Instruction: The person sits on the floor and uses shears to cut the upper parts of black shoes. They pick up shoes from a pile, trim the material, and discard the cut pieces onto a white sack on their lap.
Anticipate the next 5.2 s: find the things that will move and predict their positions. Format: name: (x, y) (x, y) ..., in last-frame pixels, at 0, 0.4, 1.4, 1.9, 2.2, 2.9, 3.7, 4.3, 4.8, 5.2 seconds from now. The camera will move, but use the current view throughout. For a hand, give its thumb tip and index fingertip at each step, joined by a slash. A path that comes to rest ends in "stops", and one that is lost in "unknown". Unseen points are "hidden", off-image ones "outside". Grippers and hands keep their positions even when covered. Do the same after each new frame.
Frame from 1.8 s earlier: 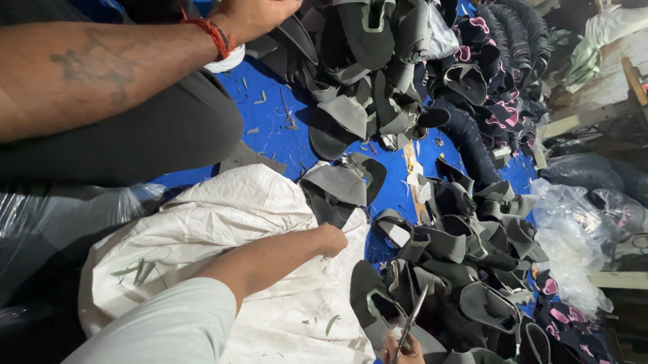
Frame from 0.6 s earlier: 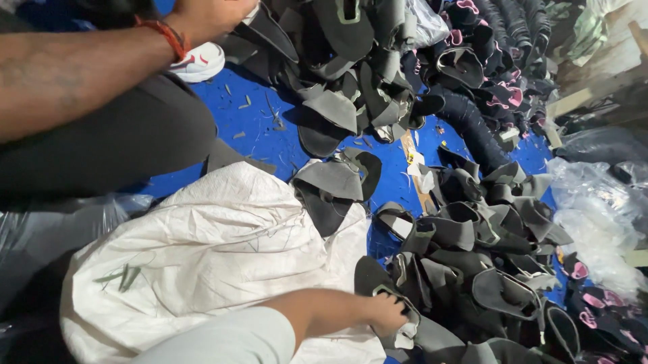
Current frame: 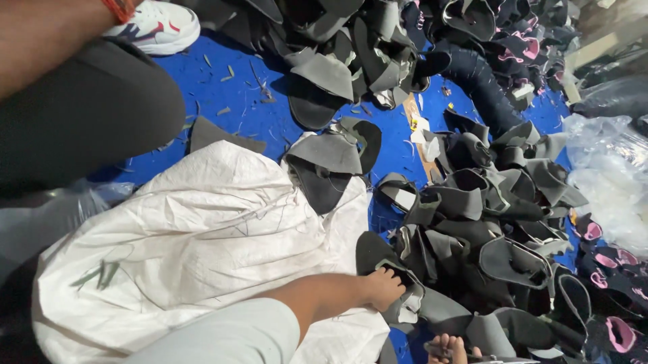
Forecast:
large metal shears: (476, 359) outside (429, 341) outside outside outside outside outside outside outside
black and grey shoe upper with green trim: (390, 275) (390, 287) (385, 290) (341, 363) (334, 353) (348, 334) (346, 342) (327, 343) outside outside
left hand: (385, 301)/(398, 288) (395, 308)/(406, 299) (381, 282)/(404, 265) (346, 343)/(353, 338) (339, 339)/(341, 334) (339, 315)/(336, 312) (339, 320)/(337, 317) (355, 309)/(356, 310) (340, 317)/(338, 319) (338, 316)/(336, 321)
right hand: (475, 345)/(458, 336) (455, 352)/(474, 360) (382, 329)/(400, 324) outside outside outside outside outside outside outside

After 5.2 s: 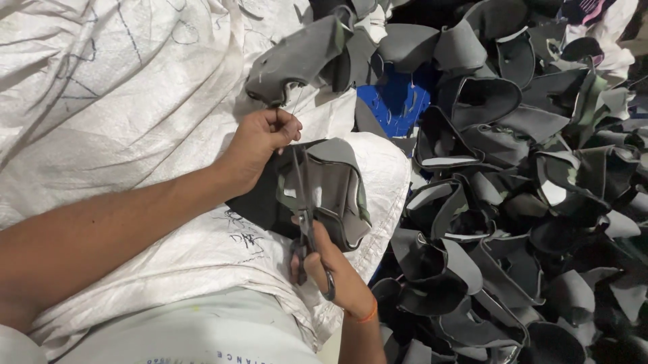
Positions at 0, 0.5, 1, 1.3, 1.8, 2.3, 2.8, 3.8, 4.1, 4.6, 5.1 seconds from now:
large metal shears: (307, 220) (340, 216) (439, 236) (446, 189) (436, 184) (318, 193) (317, 189) (306, 209) (327, 207) (303, 212) (299, 210)
black and grey shoe upper with green trim: (304, 192) (309, 180) (342, 167) (336, 164) (318, 132) (303, 115) (300, 109) (275, 109) (260, 100) (232, 107) (231, 93)
left hand: (297, 126)/(298, 132) (290, 107)/(290, 91) (348, 181)/(358, 155) (339, 200)/(365, 172) (321, 111)/(357, 102) (217, 24)/(314, 6) (216, 18)/(315, 1) (206, 29)/(304, 2) (214, 46)/(303, 24) (206, 86)/(282, 66) (206, 91)/(275, 54)
right hand: (309, 252)/(297, 221) (321, 240)/(318, 221) (375, 230)/(412, 199) (373, 179)/(416, 163) (378, 182)/(417, 165) (375, 249)/(271, 220) (325, 251)/(282, 220) (351, 268)/(272, 249) (332, 254)/(289, 228) (333, 261)/(273, 253) (308, 266)/(262, 246)

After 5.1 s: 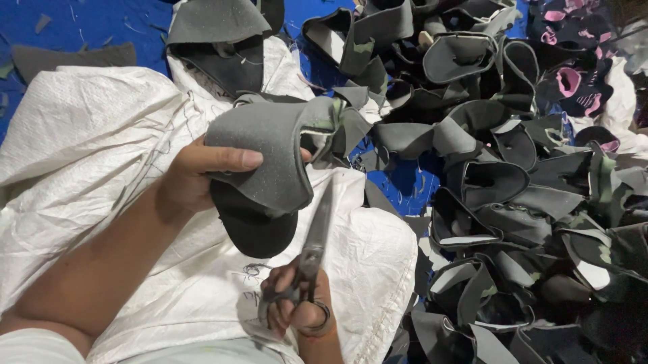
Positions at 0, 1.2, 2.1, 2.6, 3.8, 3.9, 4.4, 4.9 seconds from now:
large metal shears: (310, 259) (439, 223) (315, 266) (313, 267) (308, 269) (319, 272) (356, 231) (411, 205)
black and grey shoe upper with green trim: (265, 167) (331, 191) (282, 165) (278, 166) (280, 169) (279, 168) (269, 157) (325, 182)
left hand: (251, 165)/(294, 144) (318, 237)/(329, 207) (290, 178)/(298, 149) (282, 185)/(296, 157) (286, 199)/(300, 164) (285, 196)/(300, 164) (232, 122)/(279, 134) (246, 182)/(285, 153)
right hand: (315, 308)/(278, 291) (373, 233)/(397, 211) (358, 313)/(277, 293) (328, 317)/(288, 296) (300, 314)/(285, 284) (303, 318)/(291, 278) (324, 272)/(321, 236) (367, 226)/(377, 195)

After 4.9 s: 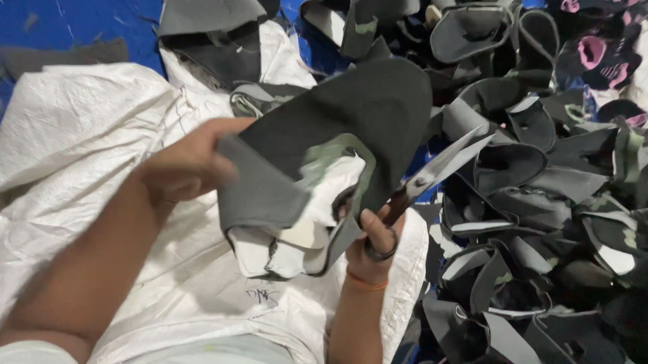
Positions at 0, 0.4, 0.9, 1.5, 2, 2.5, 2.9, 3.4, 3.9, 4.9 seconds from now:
large metal shears: (413, 188) (400, 194) (307, 221) (300, 239) (302, 233) (346, 220) (372, 205) (394, 205) (362, 198) (268, 226)
black and grey shoe upper with green trim: (319, 167) (283, 104) (255, 89) (254, 98) (253, 99) (245, 79) outside hidden hidden hidden
black and grey shoe upper with green trim: (258, 99) (258, 99) (258, 99) (258, 99) (258, 99) (258, 99) (258, 99) (289, 136) (266, 171) (267, 151)
left hand: (230, 171)/(275, 138) (272, 170)/(277, 147) (238, 157)/(242, 124) (232, 150)/(238, 119) (229, 151)/(235, 117) (248, 127)/(256, 121) outside (290, 156)/(286, 132) (291, 176)/(286, 173) (236, 107)/(240, 119)
right hand: (366, 212)/(376, 179) (364, 210)/(365, 187) (323, 264)/(283, 256) (353, 255)/(285, 276) (322, 273)/(285, 265) (310, 256)/(303, 235) (348, 228)/(344, 213) (366, 221)/(364, 206) (322, 209)/(346, 191) (306, 248)/(251, 246)

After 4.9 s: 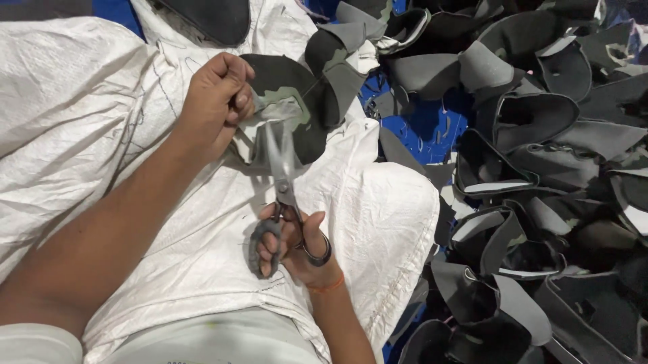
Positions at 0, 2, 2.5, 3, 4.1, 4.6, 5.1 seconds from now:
large metal shears: (283, 192) hidden hidden (319, 208) (291, 214) (327, 208) (423, 171)
black and grey shoe upper with green trim: (278, 111) (301, 120) (251, 152) (306, 153) (292, 162) (296, 181) (349, 131)
left hand: (242, 64)/(247, 78) (306, 137)/(309, 121) (286, 142)/(295, 135) (304, 129)/(305, 128) (287, 149)/(292, 144) (289, 173)/(288, 160) (338, 157)/(328, 148)

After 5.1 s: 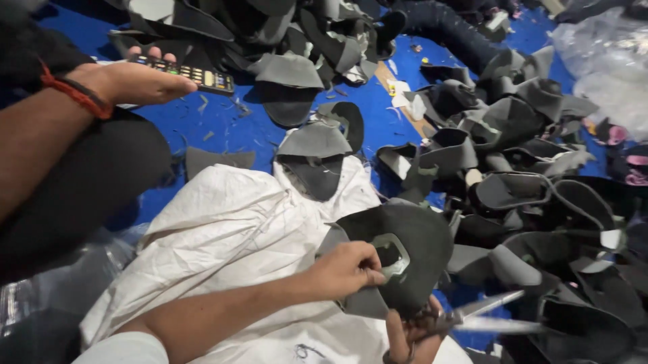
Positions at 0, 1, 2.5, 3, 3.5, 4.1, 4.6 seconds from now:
large metal shears: (454, 320) (455, 316) hidden hidden (472, 323) (422, 311) (389, 300)
black and grey shoe upper with green trim: (390, 261) (370, 292) hidden (384, 285) (373, 283) (533, 81) (370, 190)
left hand: (379, 280)/(372, 272) (361, 254)/(356, 260) (204, 258)/(267, 118) (355, 312)/(385, 300) (353, 321)/(368, 302) (472, 67)/(475, 70) (369, 212)/(367, 183)
right hand: (391, 315)/(424, 295) (412, 315)/(422, 304) unknown

